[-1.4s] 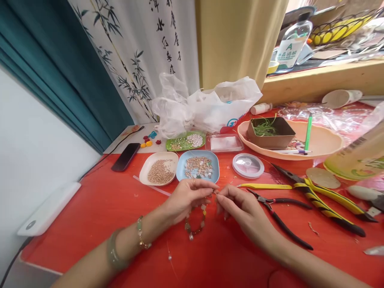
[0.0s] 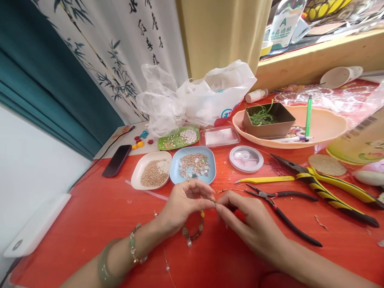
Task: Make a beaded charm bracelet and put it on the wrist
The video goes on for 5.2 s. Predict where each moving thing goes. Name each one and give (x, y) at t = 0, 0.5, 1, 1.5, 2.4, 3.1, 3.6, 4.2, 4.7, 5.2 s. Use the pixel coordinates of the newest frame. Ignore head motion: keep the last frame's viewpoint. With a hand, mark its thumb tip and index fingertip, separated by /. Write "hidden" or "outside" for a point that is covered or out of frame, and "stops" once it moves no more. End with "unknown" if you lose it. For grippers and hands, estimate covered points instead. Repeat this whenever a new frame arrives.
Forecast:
small bead charm on a pin: (215, 202) (216, 206) (215, 203) (218, 196) (216, 203) (222, 204) (217, 204) (216, 204) (214, 205) (213, 210)
left hand: (216, 205)/(212, 194) (217, 209)/(213, 198) (217, 204)/(214, 195) (204, 180)/(201, 182) (216, 198)/(217, 203) (205, 190)/(207, 195) (198, 203)/(196, 207) (206, 204)/(205, 202) (208, 206)/(208, 199) (211, 209)/(215, 209)
right hand: (218, 204)/(220, 217) (221, 204)/(221, 214) (221, 201)/(213, 202) (216, 195)/(219, 199) (214, 207)/(214, 210) (223, 201)/(224, 202) (218, 206)/(219, 204) (217, 201)/(219, 202) (214, 202)/(216, 201) (213, 211)/(218, 209)

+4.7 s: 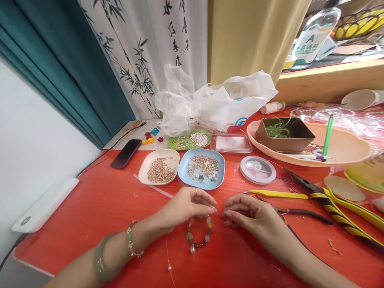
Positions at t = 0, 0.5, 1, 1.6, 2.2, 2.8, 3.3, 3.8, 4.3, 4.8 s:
small bead charm on a pin: (223, 213) (221, 217) (223, 216) (227, 211) (233, 204) (233, 208) (232, 220) (232, 219) (232, 220) (234, 222)
left hand: (217, 212)/(216, 205) (219, 216)/(223, 216) (219, 218)/(222, 219) (199, 178)/(202, 178) (225, 188)/(223, 185) (234, 206)/(232, 203) (231, 219)/(225, 217) (228, 215)/(224, 214) (231, 218)/(227, 217) (235, 223)/(230, 227)
right hand: (224, 209)/(225, 208) (221, 218)/(227, 217) (223, 213)/(227, 214) (228, 207)/(232, 208) (239, 204)/(242, 205) (240, 208)/(243, 215) (238, 220)/(238, 229) (240, 219)/(240, 230) (237, 219)/(239, 230) (236, 225)/(232, 229)

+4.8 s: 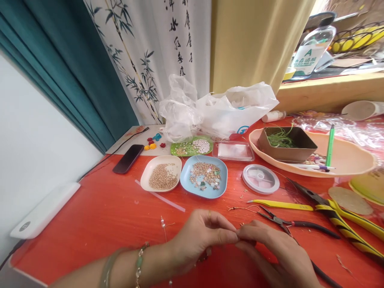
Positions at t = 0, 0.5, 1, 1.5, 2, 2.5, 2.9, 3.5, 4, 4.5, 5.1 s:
multicolored beaded bracelet: (205, 255) (205, 255) (205, 255) (205, 255) (205, 255) (199, 256) (200, 253) (214, 237) (205, 230) stops
small bead charm on a pin: (238, 234) (231, 225) (230, 224) (233, 212) (234, 214) (233, 214) (233, 215) (231, 221) (226, 224) stops
left hand: (239, 236)/(233, 239) (230, 225)/(235, 225) (225, 227)/(232, 227) (207, 208)/(212, 207) (213, 229)/(210, 224) (202, 225)/(210, 222) (201, 218)/(205, 225) (219, 214)/(218, 216) (219, 211)/(215, 211) stops
right hand: (240, 238)/(235, 241) (244, 225)/(230, 224) (248, 236)/(230, 229) (237, 211)/(236, 214) (236, 214)/(236, 217) (235, 215)/(235, 215) (236, 214)/(235, 217) (235, 221)/(232, 223) (229, 228)/(230, 234) stops

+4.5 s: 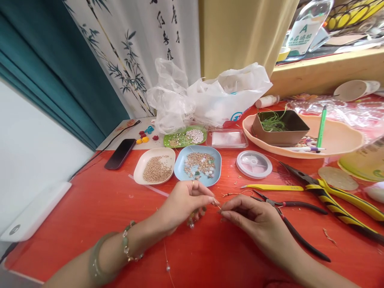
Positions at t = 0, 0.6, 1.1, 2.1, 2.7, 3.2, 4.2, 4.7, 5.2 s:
multicolored beaded bracelet: (194, 218) (193, 218) (198, 218) hidden (211, 222) (208, 220) (173, 203) (170, 151) (187, 160)
small bead charm on a pin: (220, 210) (220, 209) (223, 201) (228, 210) hidden hidden hidden hidden hidden
thin chain with pearls: (166, 256) (166, 256) (166, 256) (166, 256) (166, 256) (166, 256) (166, 256) (151, 248) (156, 250)
left hand: (215, 199)/(210, 200) (215, 198)/(210, 199) (214, 200)/(215, 200) (230, 215)/(234, 208) (209, 183)/(214, 186) (207, 181)/(210, 186) (204, 178)/(208, 182) (188, 130)/(196, 131) (208, 136)/(212, 138)
right hand: (222, 212)/(223, 217) (225, 213)/(224, 217) (230, 208)/(227, 211) (227, 210)/(230, 204) (267, 166)/(265, 172) (277, 227)/(281, 198) unknown

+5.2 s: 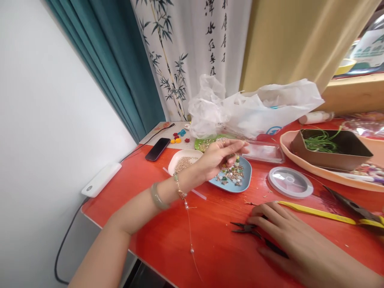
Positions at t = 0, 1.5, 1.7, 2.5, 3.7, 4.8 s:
multicolored beaded bracelet: (232, 162) (264, 203) (264, 202) (265, 203) (272, 208) (276, 219)
thin chain with pearls: (190, 230) (187, 231) (187, 231) (186, 234) (191, 251) hidden
left hand: (246, 146)/(249, 149) (230, 179)/(231, 186) (230, 179)/(228, 185) (238, 185)/(239, 187) (284, 225)/(278, 226) (269, 199)/(263, 198)

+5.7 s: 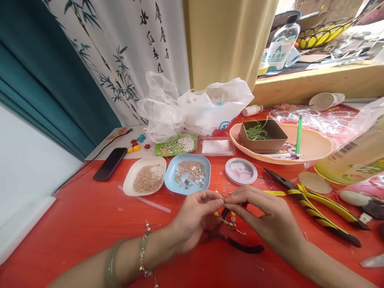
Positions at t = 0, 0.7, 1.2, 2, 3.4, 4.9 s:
multicolored beaded bracelet: (228, 216) (228, 216) (220, 197) (225, 199) (201, 218) (196, 243)
thin chain with pearls: (156, 281) (157, 277) (156, 284) (152, 281) (157, 285) outside
left hand: (226, 201)/(220, 201) (226, 202)/(239, 195) (243, 234)/(241, 235) (235, 204)/(234, 203) (221, 199)/(219, 199) (230, 208)/(235, 210)
right hand: (230, 204)/(228, 210) (240, 195)/(233, 201) (248, 183)/(248, 189) (246, 180)/(248, 181) (223, 213)/(229, 211) (223, 218)/(235, 205)

